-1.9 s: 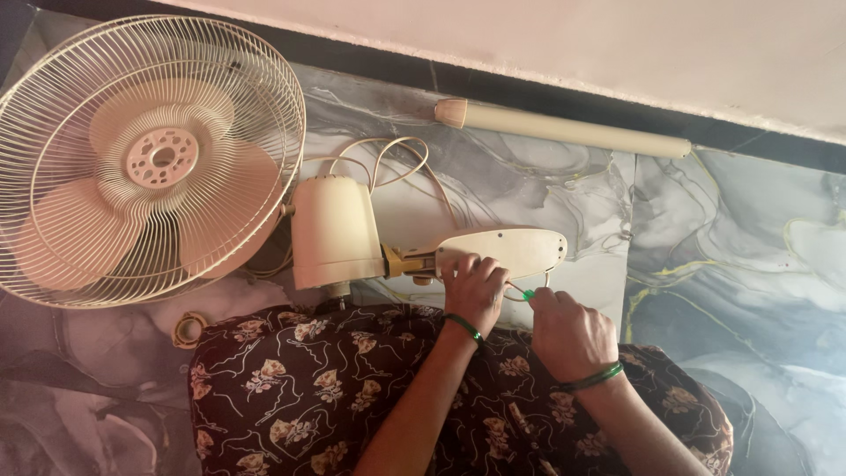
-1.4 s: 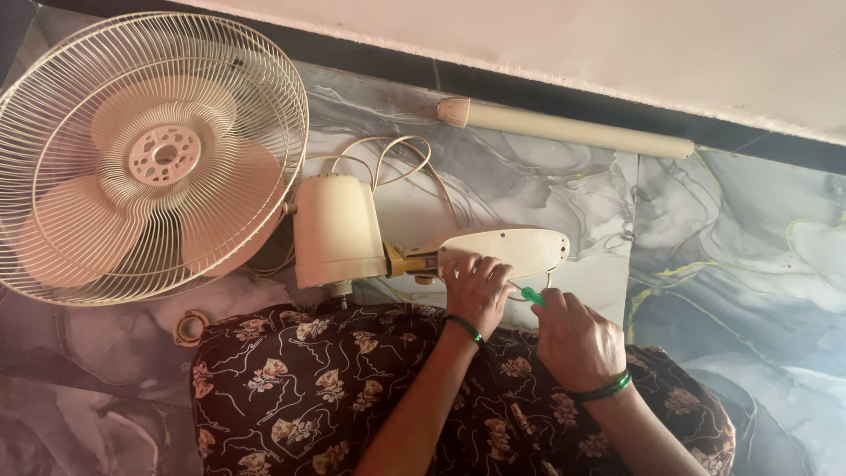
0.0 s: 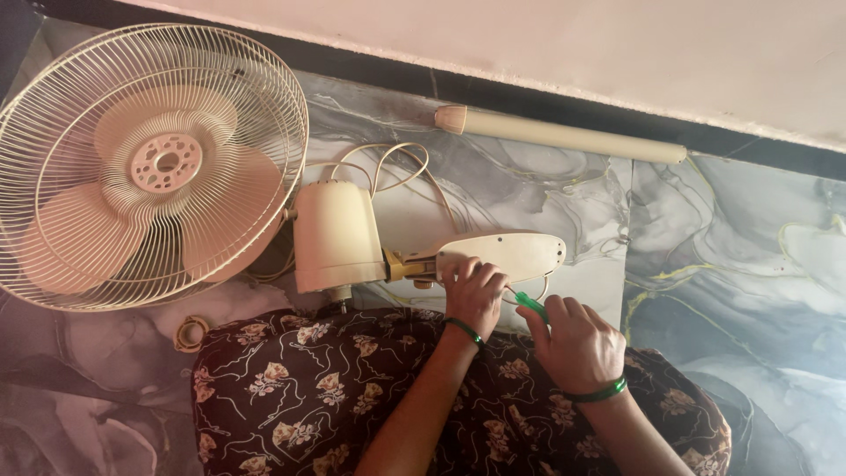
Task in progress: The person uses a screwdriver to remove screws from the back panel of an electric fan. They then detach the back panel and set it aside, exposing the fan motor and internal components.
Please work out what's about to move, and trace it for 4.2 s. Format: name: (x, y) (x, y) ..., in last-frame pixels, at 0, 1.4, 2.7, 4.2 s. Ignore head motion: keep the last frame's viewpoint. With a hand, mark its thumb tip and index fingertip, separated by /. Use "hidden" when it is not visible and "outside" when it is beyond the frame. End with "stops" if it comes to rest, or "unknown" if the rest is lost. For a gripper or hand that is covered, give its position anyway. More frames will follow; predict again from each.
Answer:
left hand: (504, 286)/(506, 284) (501, 289)/(506, 271) (498, 292)/(512, 268) (494, 292)/(515, 266)
right hand: (524, 308)/(552, 318) (523, 308)/(551, 321) (531, 316)/(539, 311) (545, 308)/(547, 316)

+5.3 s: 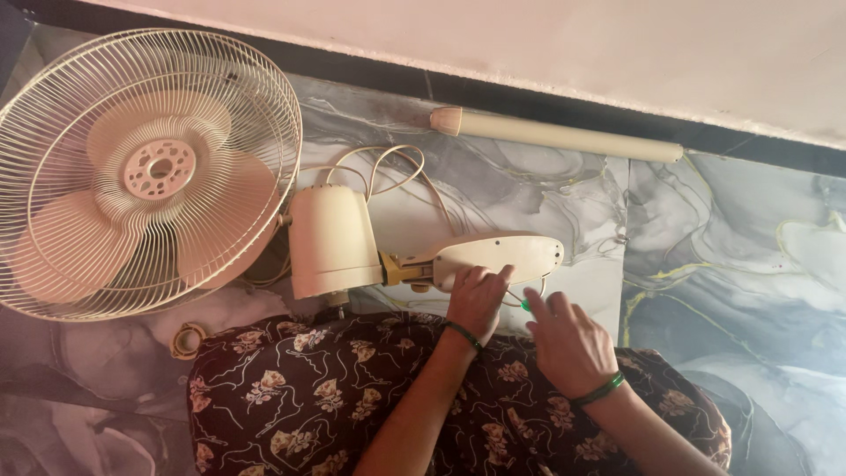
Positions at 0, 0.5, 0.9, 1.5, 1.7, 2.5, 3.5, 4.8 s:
green-handled screwdriver: (527, 305) (537, 304) (527, 306) (521, 305) (530, 311) (531, 310) (732, 275) (584, 261)
cream fan motor body with oval panel: (407, 260) (407, 260) (406, 261) (407, 261) (404, 259) (410, 259) (420, 258) (426, 255)
left hand: (494, 289)/(510, 262) (502, 294)/(508, 257) (501, 289)/(509, 253) (489, 292)/(510, 253) (489, 290)/(508, 251) (491, 295)/(511, 252) (621, 246)/(620, 239) (572, 247)/(581, 231)
right hand: (539, 320)/(535, 295) (542, 302)/(538, 301) (526, 305)/(529, 297) (516, 306)/(513, 299) (531, 295)/(518, 295) (527, 293)/(512, 290) (751, 260)/(731, 238) (574, 250)/(566, 254)

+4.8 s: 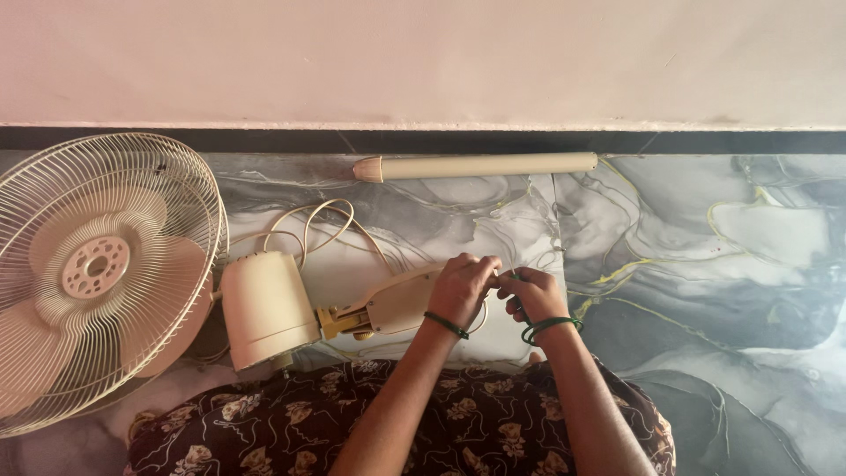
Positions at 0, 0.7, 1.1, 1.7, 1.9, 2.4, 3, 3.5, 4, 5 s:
green-handled screwdriver: (516, 288) (511, 271) (511, 270) (509, 270) (511, 269) (517, 284) (519, 286) (514, 286) (511, 281) (511, 270)
left hand: (494, 278)/(498, 262) (467, 275)/(475, 253) (466, 278)/(471, 262) (468, 285)/(472, 263) (469, 285)/(474, 265) (481, 268)/(489, 265) (480, 268)/(486, 267) (487, 270)/(487, 268) stops
right hand: (503, 279)/(499, 284) (498, 274)/(497, 275) (496, 274)/(496, 273) (496, 277)/(495, 267) (493, 276)/(497, 274) (504, 270)/(499, 269) (523, 293)/(513, 278) (518, 293)/(508, 280) (511, 288)/(506, 280) (505, 270)/(520, 275)

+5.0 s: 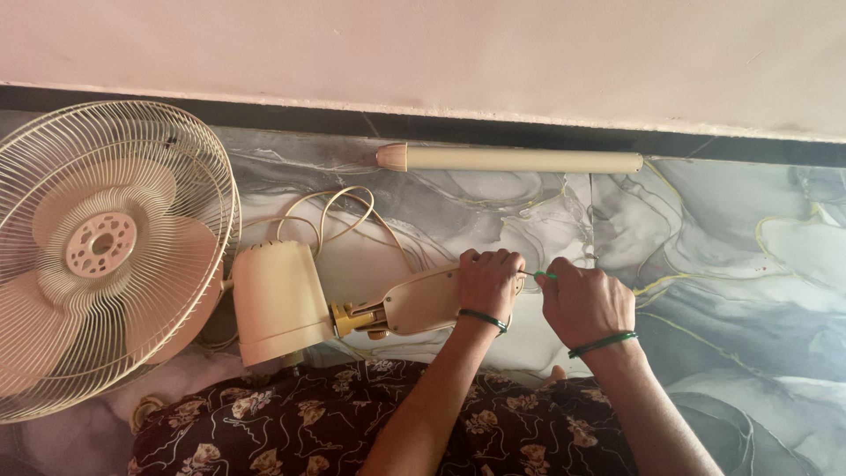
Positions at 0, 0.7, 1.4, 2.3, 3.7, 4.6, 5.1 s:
right hand: (540, 275)/(555, 282) (534, 275)/(559, 267) (543, 289)/(559, 270) (545, 267)/(564, 280) (533, 268)/(559, 280) (541, 274)/(554, 271) (537, 289)/(535, 278)

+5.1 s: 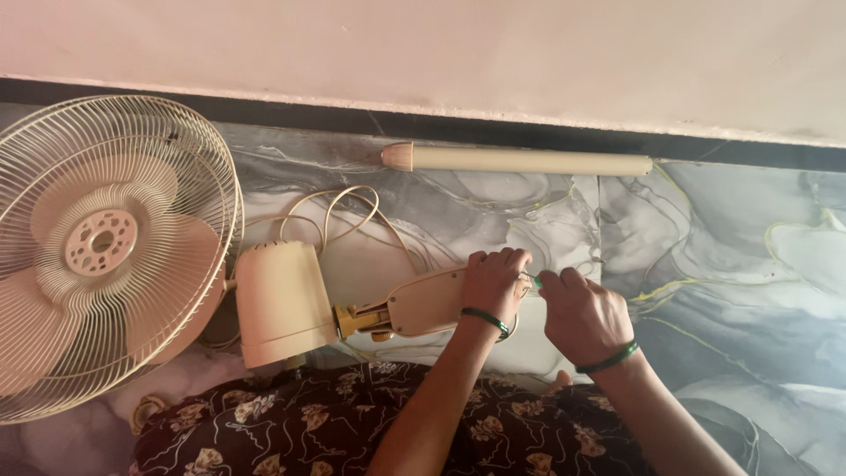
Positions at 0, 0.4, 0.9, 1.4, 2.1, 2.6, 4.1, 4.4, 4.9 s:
green-handled screwdriver: (539, 282) (544, 278) (553, 282) (557, 284) (554, 280) (565, 281) stops
right hand: (546, 292)/(544, 280) (540, 276)/(551, 267) (565, 295)/(571, 295) (569, 303)/(547, 273) (578, 291)/(561, 273) (564, 272)/(565, 284) (565, 295)/(555, 289) (564, 300)/(549, 284) (555, 284)/(559, 283)

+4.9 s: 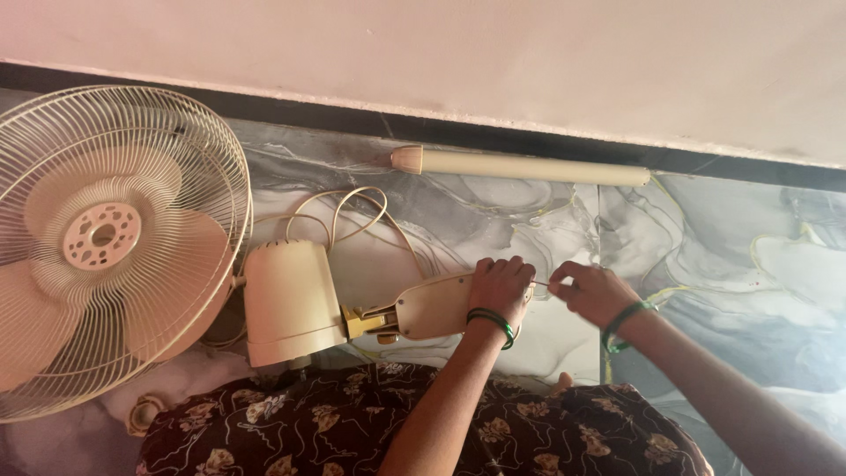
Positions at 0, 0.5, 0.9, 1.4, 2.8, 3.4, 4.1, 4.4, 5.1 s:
green-handled screwdriver: (558, 287) (548, 281) (559, 287) (558, 281) (671, 313) (706, 310) (554, 311) (548, 321) (547, 289)
left hand: (527, 286)/(532, 278) (532, 287)/(529, 276) (529, 285)/(532, 277) (532, 291)/(531, 263) (560, 285)/(564, 265) (602, 268)/(601, 266) (535, 319)/(529, 308) (531, 337)/(529, 322) (513, 330)/(504, 261)
right hand: (553, 287)/(556, 286) (552, 283)/(559, 283) (566, 308)/(558, 281) (566, 274)/(563, 277) (680, 304)/(655, 289) (721, 304)/(706, 286) (541, 316)/(540, 310) (534, 328)/(532, 320) (526, 293)/(534, 287)

